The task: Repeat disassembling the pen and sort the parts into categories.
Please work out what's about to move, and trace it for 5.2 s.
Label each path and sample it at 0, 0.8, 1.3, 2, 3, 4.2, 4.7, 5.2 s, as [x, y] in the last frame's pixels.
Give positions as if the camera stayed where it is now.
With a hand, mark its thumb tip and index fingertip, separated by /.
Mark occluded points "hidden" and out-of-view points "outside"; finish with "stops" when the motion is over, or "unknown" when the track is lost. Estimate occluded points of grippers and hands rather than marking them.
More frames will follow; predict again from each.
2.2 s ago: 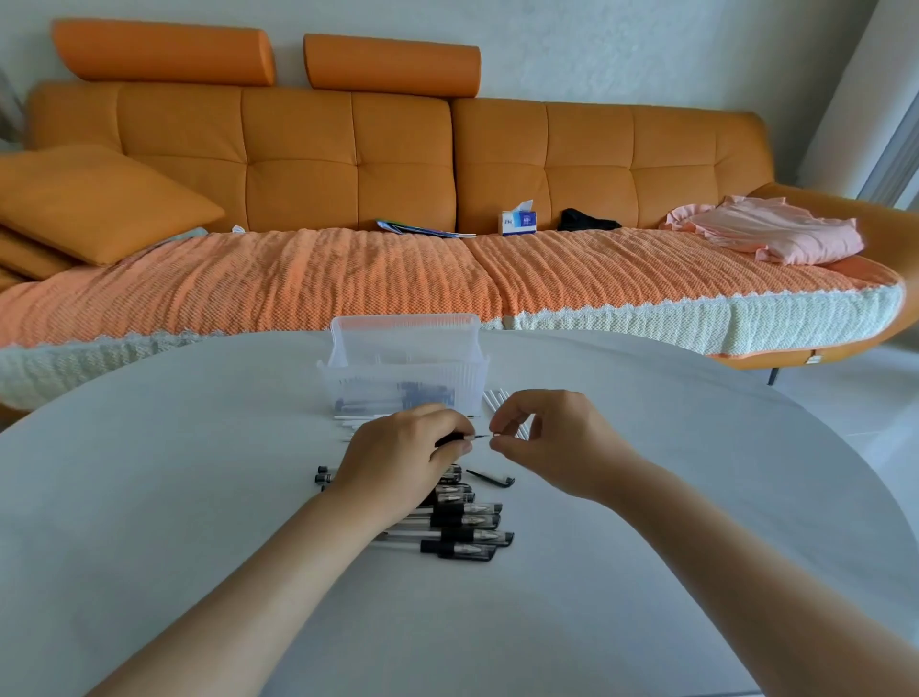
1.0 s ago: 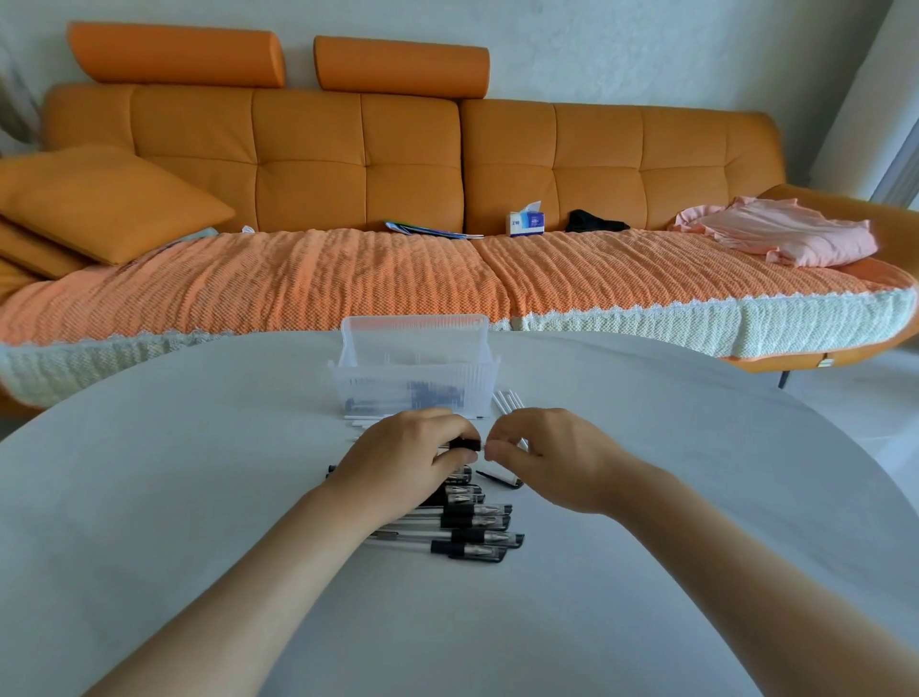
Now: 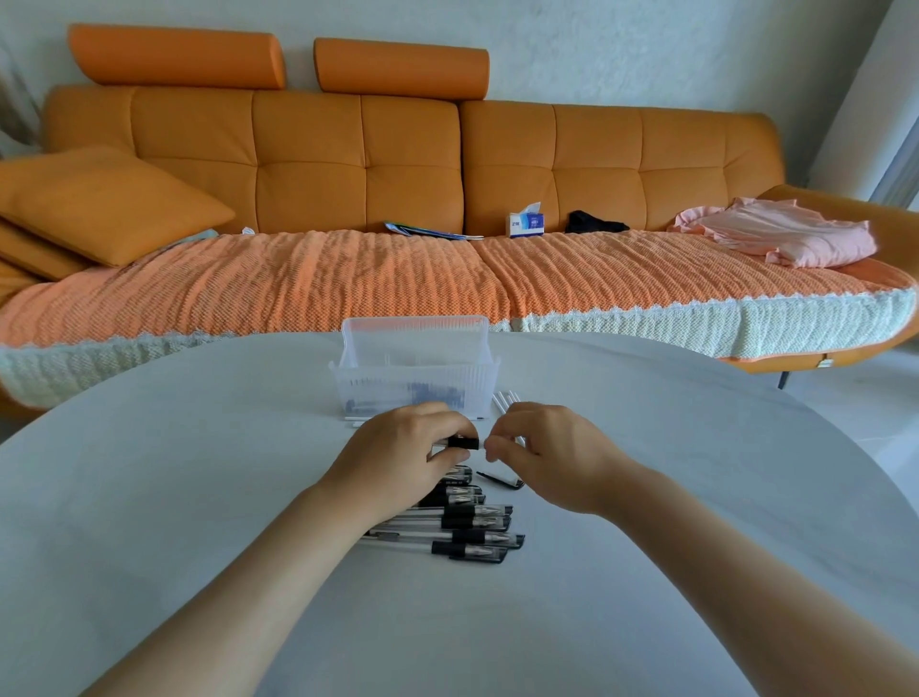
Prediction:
clear gel pen with black grip: [452, 443] [448, 435] [436, 443] [453, 443] [432, 346] hidden hidden hidden
clear pen cap with black clip: [500, 480] [500, 480] [503, 449] [491, 442] hidden hidden hidden hidden
left hand: [468, 451]/[478, 441] [465, 441]/[470, 434] [452, 446]/[454, 438] [457, 442]/[465, 440] [379, 389]/[373, 333] [460, 407]/[470, 389] [546, 433]/[553, 442] [557, 433]/[569, 436]
right hand: [488, 438]/[489, 454] [484, 441]/[485, 439] [500, 447]/[502, 442] [482, 438]/[483, 441] [474, 328]/[457, 329] [551, 387]/[524, 388] [575, 443]/[575, 445] [605, 441]/[607, 448]

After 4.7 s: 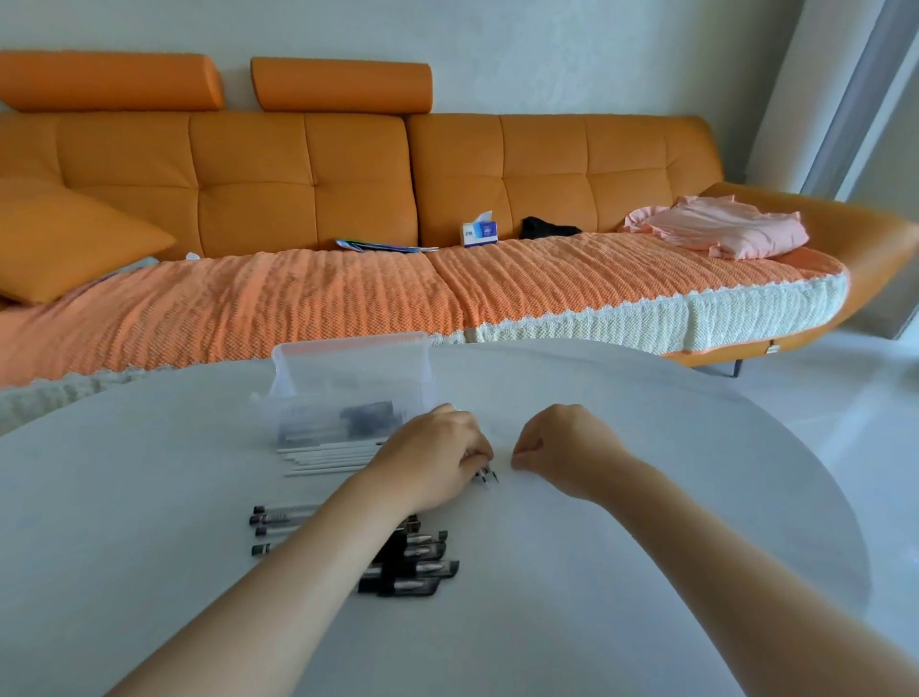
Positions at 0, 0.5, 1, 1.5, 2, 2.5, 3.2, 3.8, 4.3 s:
clear gel pen with black grip: [299, 509] [299, 509] [299, 509] [299, 509] [299, 509] [299, 509] [320, 509] [316, 481] [334, 474]
clear pen cap with black clip: hidden hidden hidden hidden hidden hidden [388, 496] [400, 470] hidden
white ink refill: hidden [505, 459] [531, 439] [541, 441] [540, 448] [483, 440] [452, 426] hidden hidden
left hand: [484, 449]/[494, 457] [499, 447]/[512, 449] [518, 430]/[518, 432] [524, 434]/[527, 438] [527, 438]/[530, 447] [460, 442]/[470, 434] [334, 489]/[342, 484] [339, 471]/[334, 469] [355, 473]/[354, 466]
right hand: [516, 457]/[517, 459] [545, 451]/[549, 459] [552, 443]/[560, 448] [557, 443]/[563, 449] [551, 440]/[559, 454] [508, 450]/[505, 456] [376, 481]/[377, 486] [382, 466]/[374, 454] [379, 464]/[384, 484]

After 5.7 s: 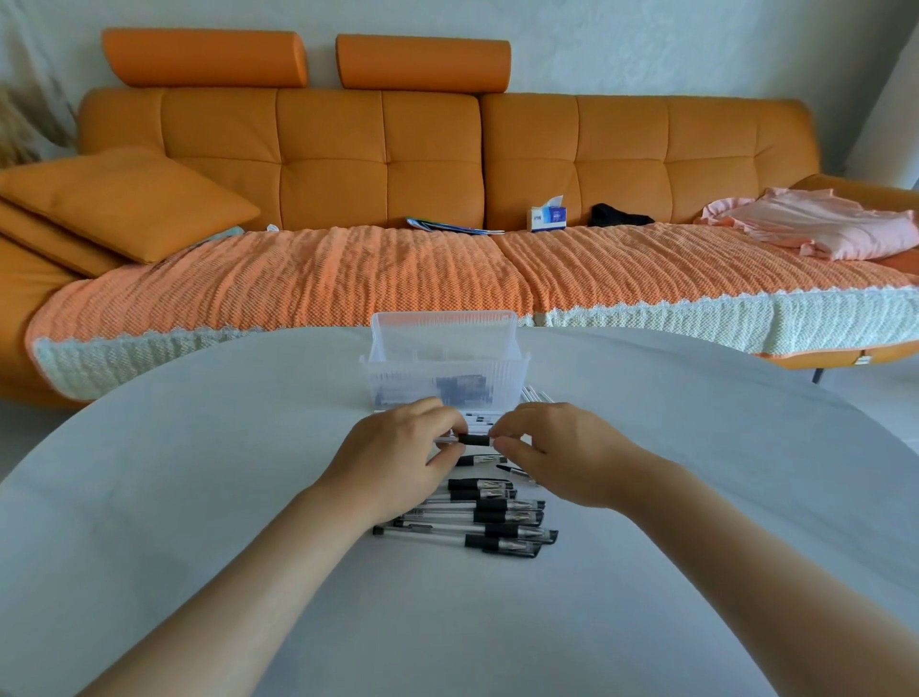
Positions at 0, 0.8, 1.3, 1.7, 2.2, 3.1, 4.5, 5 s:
clear gel pen with black grip: [462, 438] [467, 444] [475, 446] [455, 431] [467, 436] [636, 425] [593, 412] [428, 427]
white ink refill: hidden hidden [494, 450] [507, 428] [493, 432] [607, 404] [565, 420] hidden
left hand: [460, 440]/[463, 436] [468, 436]/[465, 438] [486, 448]/[468, 445] [434, 431]/[427, 430] [452, 432]/[457, 427] [552, 424]/[574, 409] [524, 414]/[532, 404] [441, 426]/[452, 419]
right hand: [497, 434]/[488, 441] [489, 448]/[494, 440] [496, 447]/[501, 445] [555, 425]/[556, 434] [520, 430]/[519, 430] [636, 428]/[631, 436] [571, 417]/[552, 405] [486, 425]/[479, 431]

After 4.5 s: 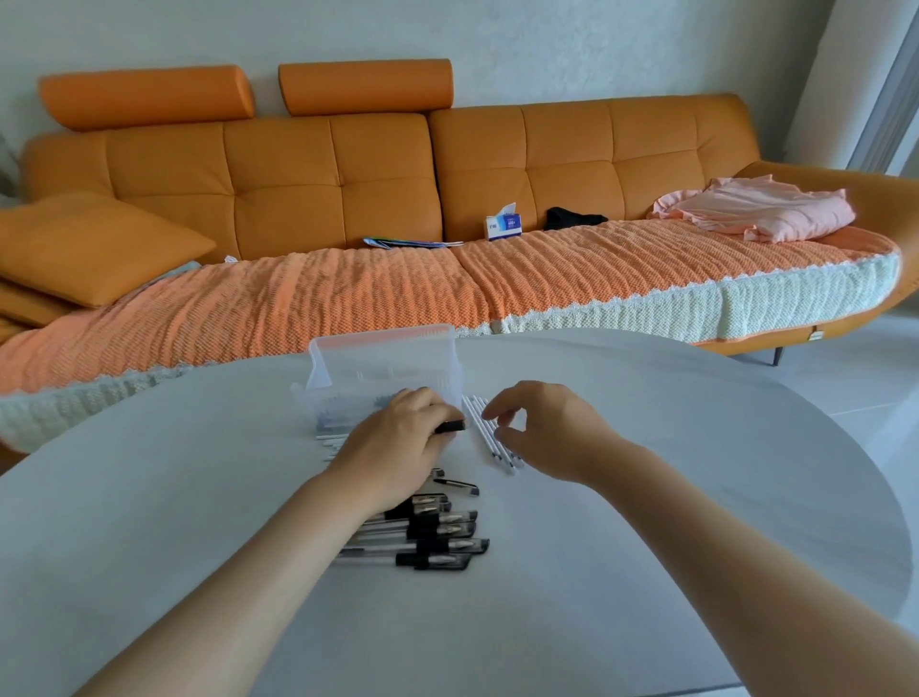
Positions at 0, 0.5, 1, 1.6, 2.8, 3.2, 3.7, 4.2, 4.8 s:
clear gel pen with black grip: [445, 427] [370, 450] [367, 461] [368, 451] [358, 442] [362, 447] [368, 453] [368, 456] [381, 459]
white ink refill: hidden hidden [404, 451] [405, 449] [413, 427] [411, 423] [425, 439] [414, 448] [410, 455]
left hand: [453, 427]/[463, 416] [374, 447]/[387, 438] [378, 457]/[383, 453] [381, 449]/[382, 441] [377, 430]/[385, 431] [363, 424]/[373, 450] [386, 447]/[399, 437] [393, 449]/[400, 441] [415, 456]/[413, 447]
right hand: [501, 424]/[482, 415] [421, 441]/[416, 447] [416, 448]/[419, 446] [420, 433]/[422, 438] [465, 417]/[444, 432] [463, 418]/[440, 429] [444, 438]/[423, 434] [440, 444]/[430, 446] [424, 448]/[421, 453]

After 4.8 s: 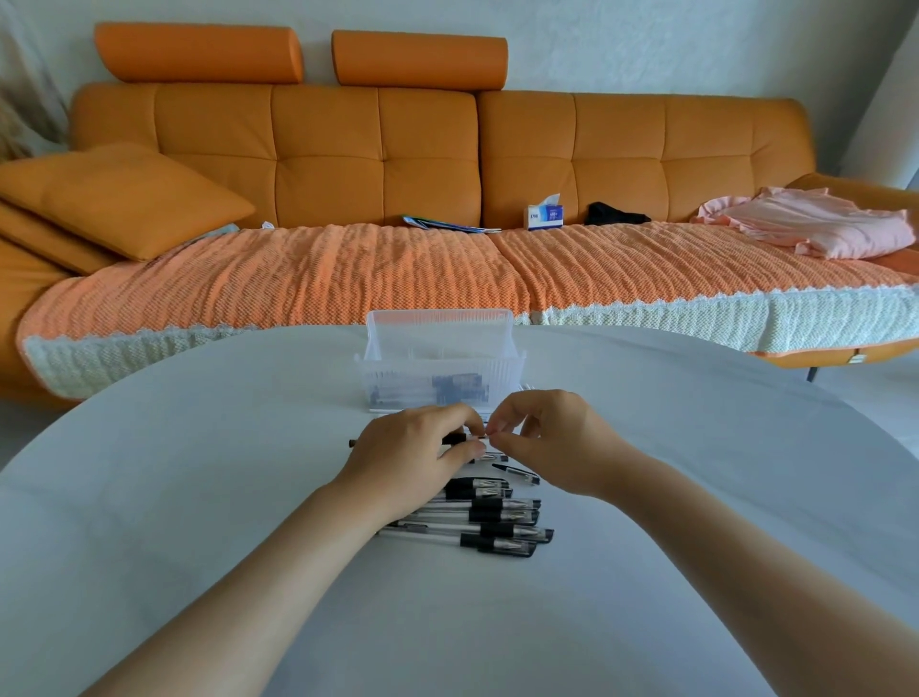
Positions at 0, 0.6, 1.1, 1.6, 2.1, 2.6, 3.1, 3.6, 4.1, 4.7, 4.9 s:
clear gel pen with black grip: [449, 438] [511, 428] [552, 422] [537, 436] [531, 433] [525, 432] [507, 430] [495, 433] stops
white ink refill: [478, 437] [532, 429] [582, 429] [562, 436] [555, 433] [553, 430] [533, 429] hidden hidden hidden hidden
left hand: [485, 439]/[481, 429] [535, 433]/[529, 435] [572, 422]/[576, 427] [560, 438]/[563, 436] [554, 433]/[556, 432] [553, 431]/[551, 427] [534, 431]/[530, 431] [520, 435]/[516, 432] [518, 442]/[519, 436] stops
right hand: [492, 431]/[490, 436] [546, 433]/[547, 447] [610, 428]/[604, 448] [605, 464]/[601, 457] [591, 437]/[576, 434] [589, 421]/[590, 424] [541, 434]/[551, 427] [534, 440]/[537, 428] [527, 436]/[525, 438] [520, 443]/[526, 446] [522, 436]/[518, 447]

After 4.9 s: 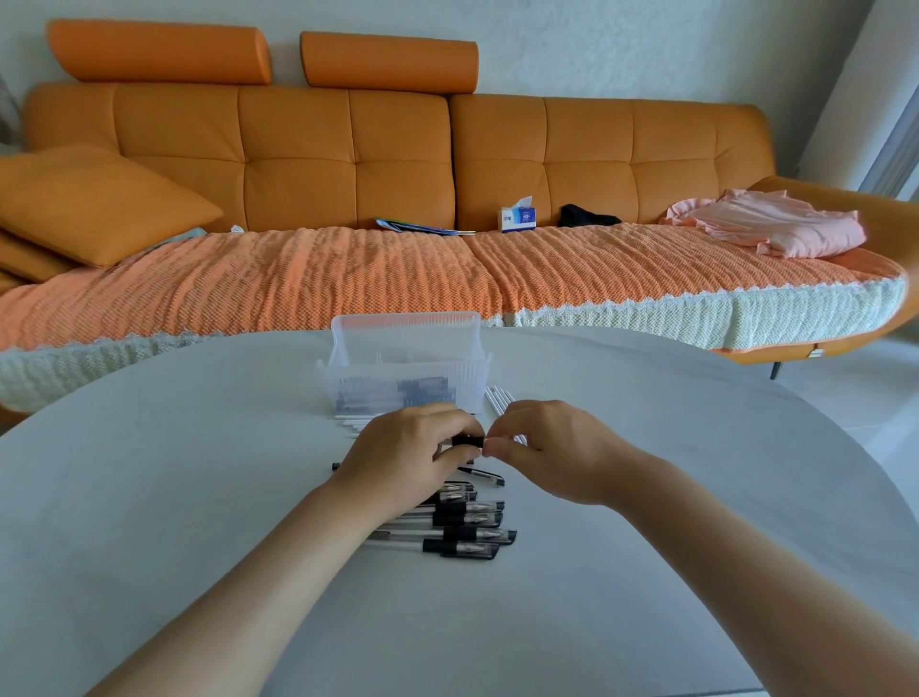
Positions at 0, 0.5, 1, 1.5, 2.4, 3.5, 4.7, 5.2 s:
clear gel pen with black grip: [458, 441] [462, 434] [453, 438] [408, 439] [431, 447] [418, 437] hidden hidden
clear pen cap with black clip: [482, 474] [482, 474] [482, 474] [476, 466] [477, 444] [477, 441] hidden hidden
left hand: [478, 450]/[482, 443] [469, 431]/[476, 436] [464, 447]/[472, 440] [419, 444]/[429, 436] [443, 449]/[447, 443] [427, 447]/[426, 435] [375, 399]/[371, 347] [423, 398]/[429, 367]
right hand: [484, 439]/[482, 450] [485, 435]/[488, 437] [482, 432]/[484, 448] [471, 471]/[479, 466] [468, 448]/[468, 444] [446, 438]/[441, 446] [421, 366]/[417, 371] [487, 361]/[460, 355]

